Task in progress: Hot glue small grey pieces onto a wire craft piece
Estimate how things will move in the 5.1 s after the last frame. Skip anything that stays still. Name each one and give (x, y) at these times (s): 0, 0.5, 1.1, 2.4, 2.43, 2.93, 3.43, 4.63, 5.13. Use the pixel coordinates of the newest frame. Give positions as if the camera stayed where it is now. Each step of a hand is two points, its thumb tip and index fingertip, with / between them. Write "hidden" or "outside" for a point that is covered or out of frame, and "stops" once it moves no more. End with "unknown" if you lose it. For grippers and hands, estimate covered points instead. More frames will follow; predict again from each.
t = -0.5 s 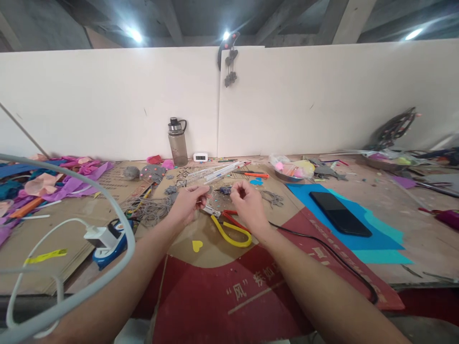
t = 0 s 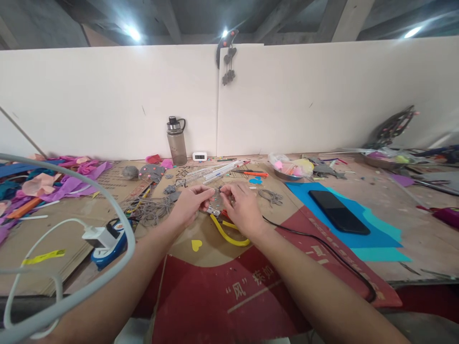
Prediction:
short grey string: (217, 193) (219, 193) (217, 189) (183, 179) (181, 178) hidden hidden hidden hidden
left hand: (217, 190)/(214, 196) (219, 194)/(217, 201) (212, 189)/(209, 191) (186, 173)/(187, 173) (182, 173)/(183, 171) (191, 185)/(191, 183) (194, 184)/(194, 184) (204, 191)/(195, 197) (199, 181)/(194, 185)
right hand: (223, 194)/(221, 194) (226, 196)/(224, 197) (227, 190)/(222, 191) (221, 199)/(220, 202) (221, 200)/(219, 203) (215, 209)/(213, 212) (199, 253)/(189, 247) (193, 249)/(194, 248) (195, 245)/(195, 246)

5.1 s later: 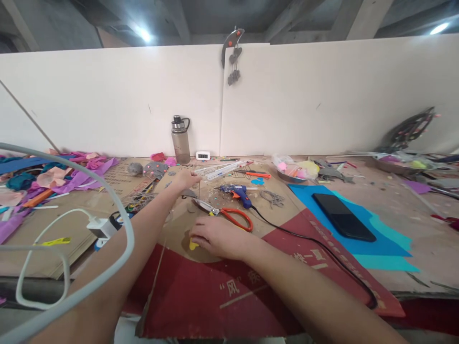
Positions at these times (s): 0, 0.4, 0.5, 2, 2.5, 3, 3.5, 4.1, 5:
short grey string: hidden (196, 181) (195, 176) hidden hidden hidden (192, 192) (214, 191) (188, 215)
left hand: (200, 179)/(196, 183) (199, 164)/(196, 167) (198, 157)/(195, 159) (183, 182)/(182, 186) (225, 191)/(219, 201) (190, 170)/(189, 176) (196, 177)/(198, 181) (213, 198)/(212, 194) (192, 179)/(193, 180)
right hand: (192, 240)/(193, 242) (197, 224)/(194, 228) (207, 205)/(203, 209) (216, 195)/(218, 204) (220, 193)/(220, 205) (225, 239)/(220, 254) (208, 209)/(212, 226) (232, 179)/(229, 184) (194, 246)/(196, 243)

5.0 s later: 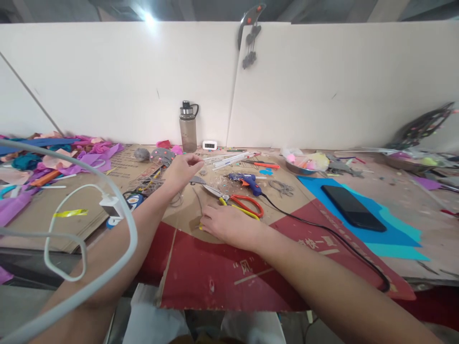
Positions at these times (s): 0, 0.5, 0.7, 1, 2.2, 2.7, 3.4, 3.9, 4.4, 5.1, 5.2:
yellow heart cutout: (201, 227) (202, 225) (201, 223) (204, 213) (215, 177) (220, 175) (221, 173) (210, 168) (213, 171) stops
short grey string: (198, 199) (198, 199) (198, 199) (198, 199) (224, 178) (226, 178) (228, 177) hidden hidden hidden hidden
left hand: (203, 163)/(202, 164) (208, 166)/(206, 168) (201, 161)/(198, 164) (207, 168)/(204, 170) (217, 175)/(215, 175) (222, 174)/(220, 172) (226, 173)/(223, 176) (214, 170)/(212, 170) (217, 172)/(213, 173) stops
right hand: (205, 228)/(206, 226) (205, 228)/(204, 224) (209, 224)/(205, 224) (209, 221)/(206, 220) (230, 178)/(226, 181) (231, 175)/(226, 178) (233, 174)/(228, 178) (217, 200)/(217, 198) (242, 177)/(240, 181) (249, 186)/(249, 185) (248, 184)/(249, 182)

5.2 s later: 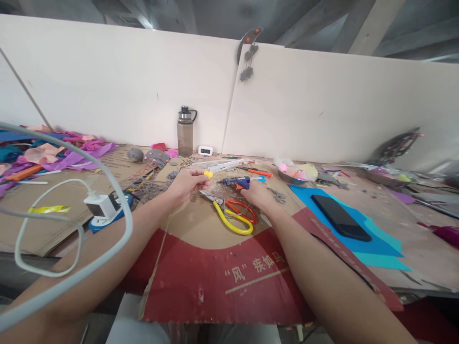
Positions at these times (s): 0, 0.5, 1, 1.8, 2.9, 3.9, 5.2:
blue hot glue gun: (240, 183) (239, 165) (235, 168) (234, 169) (235, 168) (236, 180) hidden
right hand: (242, 190)/(243, 188) (238, 180)/(238, 170) (233, 181)/(231, 166) (232, 181)/(232, 163) (234, 181)/(233, 168) (239, 182)/(244, 184) (234, 179)/(233, 180)

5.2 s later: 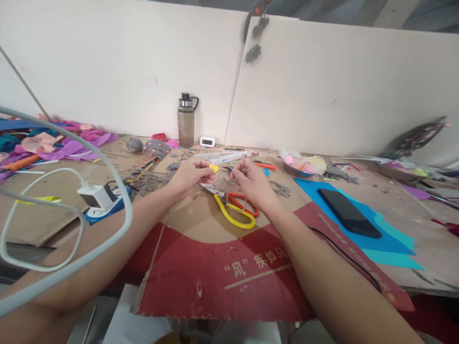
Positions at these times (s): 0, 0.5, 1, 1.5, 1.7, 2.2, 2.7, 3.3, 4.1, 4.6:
yellow heart cutout: (214, 168) (218, 172) (221, 174) (223, 176) (223, 176) (221, 176) (221, 176) (222, 176) (221, 176) (219, 172)
short grey string: (229, 176) (228, 175) (227, 182) stops
left hand: (218, 170)/(213, 170) (222, 173)/(218, 175) (227, 175)/(224, 176) (229, 178)/(226, 178) (228, 179)/(226, 180) (225, 180)/(223, 182) (224, 178)/(221, 183) (223, 179)/(218, 187) (224, 176)/(221, 181) (221, 177)/(222, 180)

